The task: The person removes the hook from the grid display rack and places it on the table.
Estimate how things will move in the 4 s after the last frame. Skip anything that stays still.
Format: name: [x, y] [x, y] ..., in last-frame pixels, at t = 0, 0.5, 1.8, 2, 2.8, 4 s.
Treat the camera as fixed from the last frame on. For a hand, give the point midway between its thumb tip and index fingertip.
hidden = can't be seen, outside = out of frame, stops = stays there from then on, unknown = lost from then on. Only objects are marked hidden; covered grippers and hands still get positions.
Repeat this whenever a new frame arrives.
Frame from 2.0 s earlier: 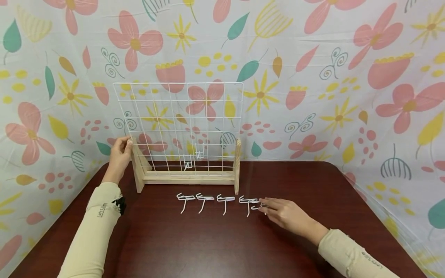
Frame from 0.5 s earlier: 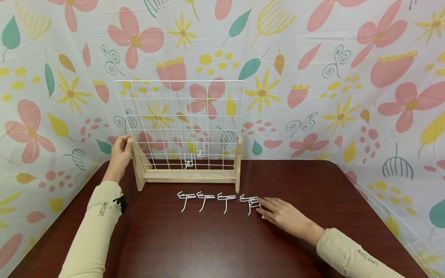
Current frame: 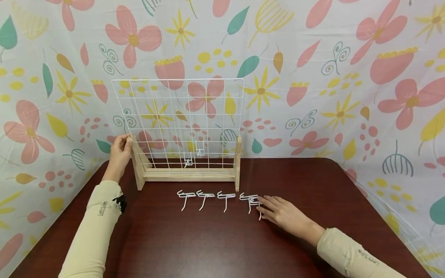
right hand: [267, 212] [265, 209] [230, 174] [227, 167] [210, 155] [205, 151]

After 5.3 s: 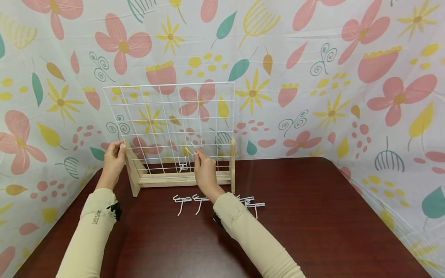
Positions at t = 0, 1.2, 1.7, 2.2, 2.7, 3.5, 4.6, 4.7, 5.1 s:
white metal display hook: [193, 149] [203, 155] [215, 160] [220, 165] [225, 173] [230, 193] [231, 209] stops
right hand: [201, 151] [213, 153] [226, 156] [232, 163] [234, 174] [239, 198] [238, 213] stops

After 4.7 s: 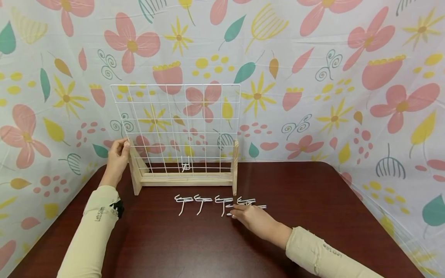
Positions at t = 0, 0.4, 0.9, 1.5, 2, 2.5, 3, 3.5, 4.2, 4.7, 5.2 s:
right hand: [240, 215] [239, 217] [240, 219] [239, 218] [240, 220] [238, 216] [224, 201] [210, 185] [196, 172] [192, 170] [192, 168]

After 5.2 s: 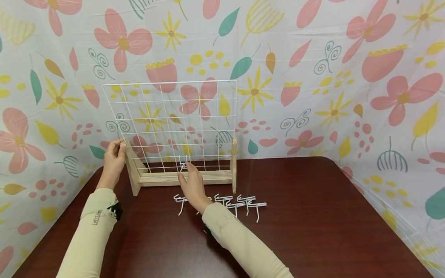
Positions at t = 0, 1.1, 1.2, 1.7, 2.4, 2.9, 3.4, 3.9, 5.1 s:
white metal display hook: [184, 165] [184, 163] [183, 164] [181, 164] [185, 166] [185, 163] [185, 164] [188, 162] [206, 166]
right hand: [189, 167] [191, 163] [192, 163] [191, 165] [192, 166] [193, 163] [192, 163] [197, 162] [217, 168]

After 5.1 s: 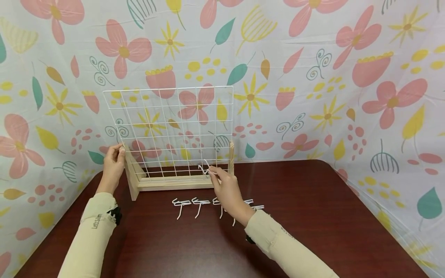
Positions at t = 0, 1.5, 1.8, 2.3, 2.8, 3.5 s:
white metal display hook: [204, 168] [207, 202] [205, 207] [205, 210] stops
right hand: [215, 171] [220, 204] [220, 207] [219, 212] [216, 214] [215, 219]

